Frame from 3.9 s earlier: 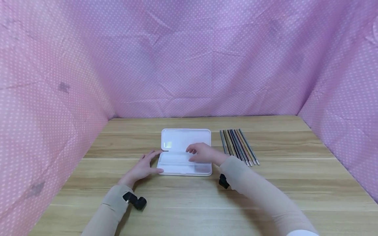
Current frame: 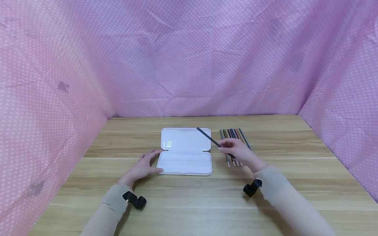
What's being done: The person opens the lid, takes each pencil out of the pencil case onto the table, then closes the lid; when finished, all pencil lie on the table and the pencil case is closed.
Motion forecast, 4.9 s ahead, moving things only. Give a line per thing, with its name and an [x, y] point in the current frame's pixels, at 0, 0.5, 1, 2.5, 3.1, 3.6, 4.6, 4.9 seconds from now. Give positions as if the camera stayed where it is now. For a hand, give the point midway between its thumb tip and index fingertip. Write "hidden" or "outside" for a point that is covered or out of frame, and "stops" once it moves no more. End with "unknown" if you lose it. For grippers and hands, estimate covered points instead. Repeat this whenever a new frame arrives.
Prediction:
black pencil: [217, 144] [237, 135] [250, 138] [252, 145] stops
right hand: [218, 148] [237, 138] [250, 140] [252, 147] [252, 148] [253, 148] [211, 132] [201, 132]

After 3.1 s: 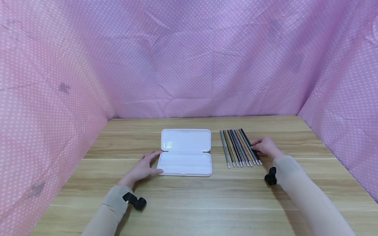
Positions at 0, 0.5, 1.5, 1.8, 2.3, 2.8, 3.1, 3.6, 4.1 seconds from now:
white plastic pencil case: [185, 152] [185, 152] [185, 152] [186, 152] [185, 152] [185, 154] [184, 158] [184, 163] [184, 163]
left hand: [161, 162] [161, 162] [161, 162] [161, 162] [161, 162] [161, 163] [159, 161] [159, 162] [171, 172]
right hand: [252, 149] [253, 148] [211, 133] [201, 133] [198, 135] [199, 141] [197, 153] [195, 168] [196, 170]

